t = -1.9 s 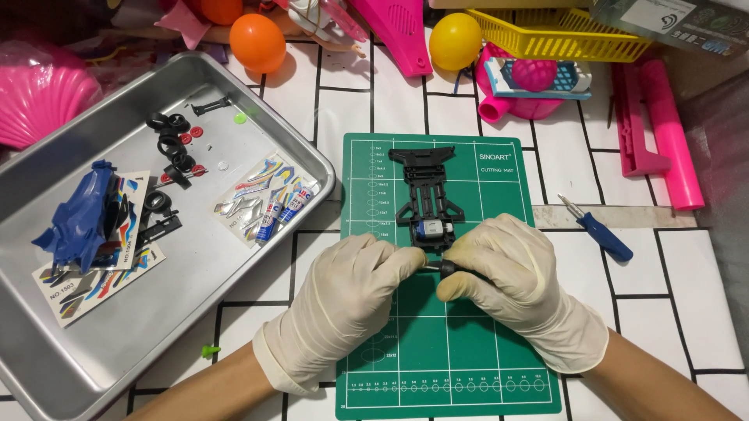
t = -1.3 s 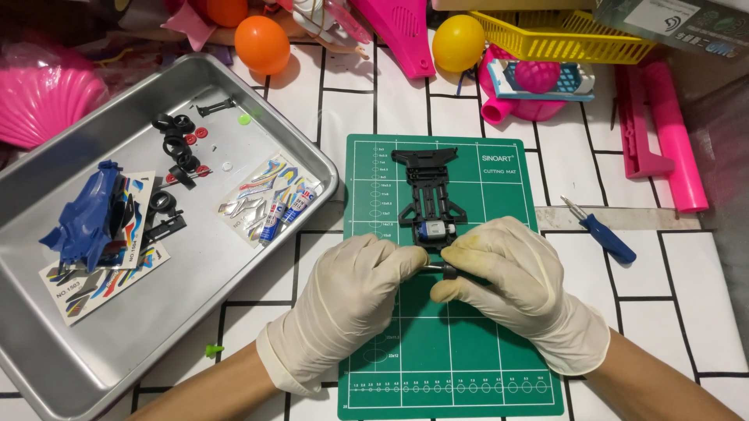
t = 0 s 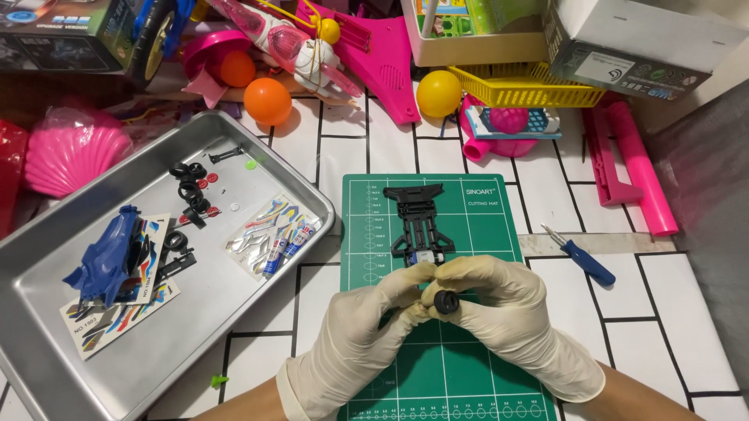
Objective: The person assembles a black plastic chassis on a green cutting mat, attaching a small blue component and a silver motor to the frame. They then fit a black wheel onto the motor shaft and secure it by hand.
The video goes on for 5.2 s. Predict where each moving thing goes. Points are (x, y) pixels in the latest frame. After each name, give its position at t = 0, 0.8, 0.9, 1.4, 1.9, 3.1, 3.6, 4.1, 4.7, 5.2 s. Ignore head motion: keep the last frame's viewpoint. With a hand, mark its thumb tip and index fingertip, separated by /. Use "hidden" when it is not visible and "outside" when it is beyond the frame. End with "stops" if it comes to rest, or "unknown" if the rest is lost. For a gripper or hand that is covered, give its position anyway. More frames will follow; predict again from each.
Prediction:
black wheel hub with metal axle: (446, 302) (464, 246) (463, 245) (457, 248) (461, 237) (430, 277) (431, 282) (430, 286) stops
black rubber tire: (194, 218) (192, 211) (192, 209) (190, 199) (342, 255) (422, 278) (425, 282) (425, 286) stops
left hand: (425, 310)/(427, 267) (204, 227)/(189, 197) (200, 225)/(193, 202) (196, 217)/(195, 184) (356, 268)/(340, 235) (424, 283)/(420, 257) (417, 295)/(421, 262) (414, 300)/(421, 268) (412, 301)/(420, 276) (411, 306)/(414, 276)
right hand: (438, 305)/(439, 277) (461, 259)/(466, 222) (462, 255)/(461, 238) (457, 255)/(453, 246) (468, 246)/(462, 239) (430, 276)/(430, 273) (434, 284)/(436, 282) (434, 289)/(432, 284) (438, 291)/(435, 298) (435, 285)/(439, 292)

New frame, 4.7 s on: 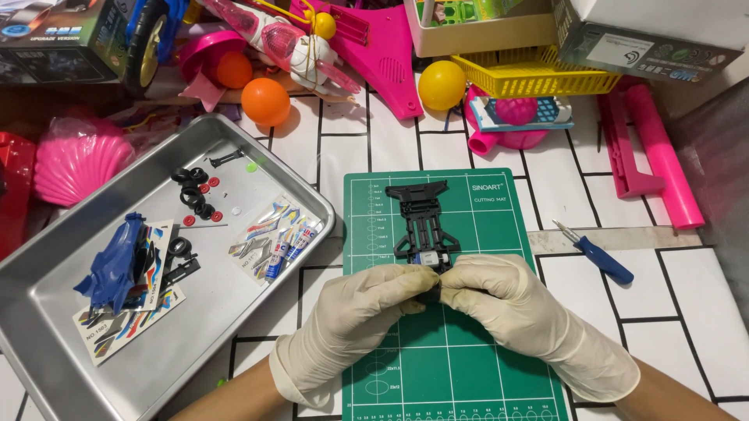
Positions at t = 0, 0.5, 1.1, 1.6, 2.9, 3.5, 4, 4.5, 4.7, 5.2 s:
left hand: (417, 304)/(423, 279) (416, 309)/(417, 279) (424, 310)/(423, 274) (428, 318)/(424, 278) (425, 319)/(418, 290) (425, 315)/(418, 284) (423, 316)/(418, 286) (426, 321)/(420, 290) stops

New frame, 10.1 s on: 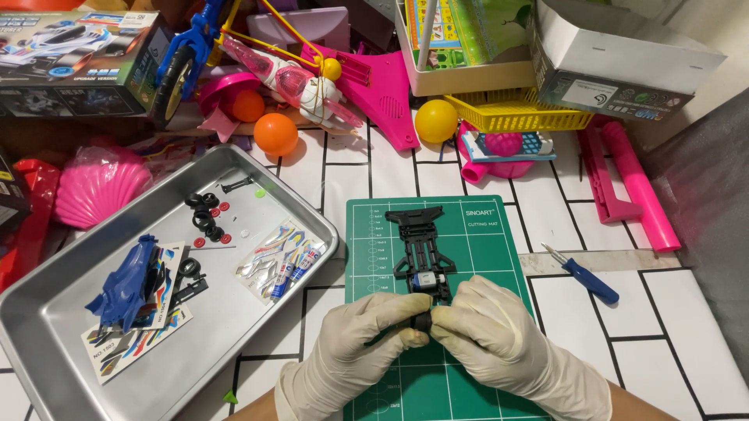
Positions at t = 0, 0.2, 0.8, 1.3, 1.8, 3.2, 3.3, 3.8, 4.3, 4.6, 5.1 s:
left hand: (422, 333)/(420, 302) (418, 348)/(426, 308) (417, 331)/(420, 300) (429, 343)/(422, 308) (423, 337)/(423, 306) (425, 342)/(421, 311) (426, 342)/(421, 310) (419, 336)/(415, 299) (417, 329)/(417, 309) (416, 329)/(417, 311) (419, 334)/(412, 326)

